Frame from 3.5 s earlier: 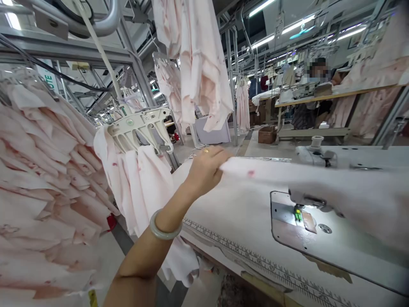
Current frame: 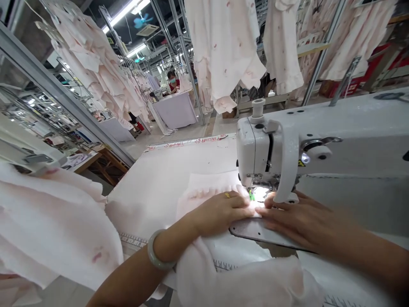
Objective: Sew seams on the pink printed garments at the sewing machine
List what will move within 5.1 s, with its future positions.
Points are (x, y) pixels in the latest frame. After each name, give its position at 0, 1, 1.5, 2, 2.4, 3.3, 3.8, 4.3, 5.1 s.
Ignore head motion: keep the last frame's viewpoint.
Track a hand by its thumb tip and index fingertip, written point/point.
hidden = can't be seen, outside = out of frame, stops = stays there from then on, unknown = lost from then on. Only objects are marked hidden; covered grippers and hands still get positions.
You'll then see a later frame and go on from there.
small pink ruffled garment panel: (195, 256) (196, 250) (197, 258) (205, 235) (218, 248) (221, 250) (230, 266) (216, 245) (212, 235)
left hand: (242, 214)/(255, 215) (238, 200)/(247, 198) (240, 202)/(248, 197) (218, 171)/(221, 169) (257, 223)/(238, 225) (243, 205)/(239, 213) (246, 223)/(251, 214) (244, 215)/(252, 206) (242, 214)/(251, 211)
right hand: (265, 222)/(249, 212) (264, 216)/(256, 209) (269, 249)/(268, 243) (260, 231)/(269, 241) (256, 223)/(252, 214) (262, 228)/(252, 220) (260, 228)/(246, 214) (263, 220)/(255, 218) (270, 220)/(255, 220)

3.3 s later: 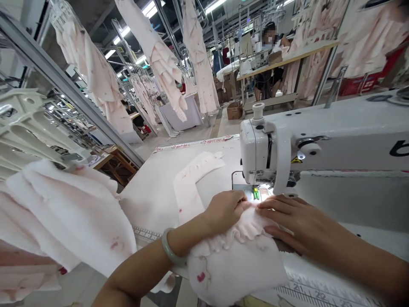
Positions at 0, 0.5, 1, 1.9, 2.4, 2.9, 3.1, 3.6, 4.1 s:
small pink ruffled garment panel: (227, 243) (236, 258) (222, 240) (218, 230) (219, 226) (221, 226) (219, 222) (216, 203) (227, 233)
left hand: (249, 203)/(244, 210) (251, 219)/(256, 212) (249, 212)/(257, 204) (248, 211)/(257, 209) (247, 202)/(256, 203) (244, 201)/(254, 202) (238, 197)/(253, 198) (213, 170)/(212, 171) (233, 299)/(217, 290)
right hand: (266, 223)/(257, 216) (265, 223)/(251, 211) (268, 216)/(260, 215) (274, 215)/(260, 216) (270, 206)/(262, 208) (269, 213)/(259, 211) (270, 211)/(262, 209) (272, 212)/(265, 212) (260, 268)/(236, 233)

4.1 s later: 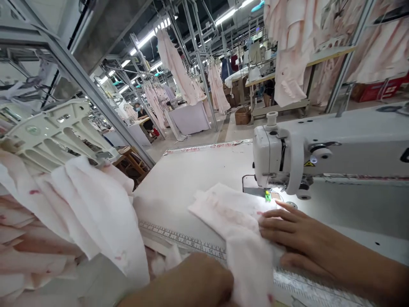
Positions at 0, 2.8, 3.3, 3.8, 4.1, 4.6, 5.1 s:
large pink printed garment: (109, 213) (191, 264) (200, 238) (206, 246) (205, 240) (215, 233) (211, 216)
left hand: (246, 299)/(229, 290) (248, 195)/(228, 209) (215, 141)/(207, 155) (215, 197)/(218, 193) (264, 214)/(265, 212) (263, 196)/(262, 197) (265, 211)/(262, 211)

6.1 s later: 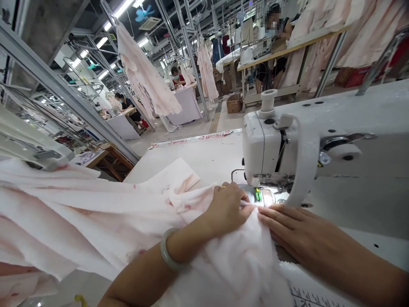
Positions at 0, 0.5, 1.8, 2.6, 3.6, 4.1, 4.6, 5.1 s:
large pink printed garment: (189, 226) (192, 228) (190, 227) (185, 229) (181, 222) (177, 219) (178, 219) (177, 215)
left hand: (250, 207)/(247, 208) (252, 206)/(248, 203) (248, 201)/(244, 191) (264, 261)/(268, 246) (261, 247)/(262, 214) (244, 198)/(249, 201) (261, 214)/(259, 220) (258, 228)/(261, 231)
right hand: (274, 227)/(255, 220) (271, 231)/(259, 226) (280, 226)/(270, 222) (288, 297)/(280, 288) (283, 224)/(277, 228) (272, 226)/(262, 218) (274, 228)/(266, 230) (282, 243)/(278, 246)

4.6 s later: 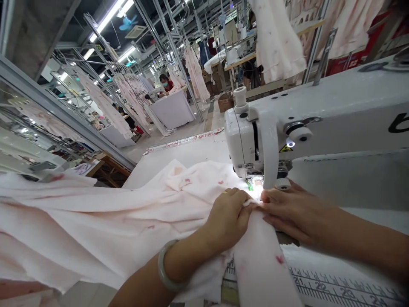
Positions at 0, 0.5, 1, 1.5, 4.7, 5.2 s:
large pink printed garment: (176, 217) (174, 214) (176, 215) (176, 218) (167, 233) (171, 229)
left hand: (253, 204)/(252, 209) (252, 217)/(255, 220) (256, 216)/(258, 223) (254, 226)/(263, 217) outside outside
right hand: (264, 214)/(259, 218) (272, 226)/(270, 231) (271, 226)/(276, 233) (276, 219)/(263, 217) unknown

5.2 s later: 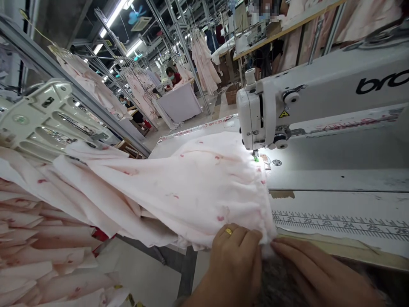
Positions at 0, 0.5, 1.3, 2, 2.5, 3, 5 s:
large pink printed garment: (192, 189) (191, 190) (193, 189) (194, 181) (195, 182) (196, 177) (201, 171)
left hand: (247, 243)/(264, 243) (244, 236)/(257, 234) (273, 255)/(271, 254) (258, 180)/(251, 185) (259, 175)/(260, 171) (252, 180)/(264, 169) (255, 178)/(260, 177)

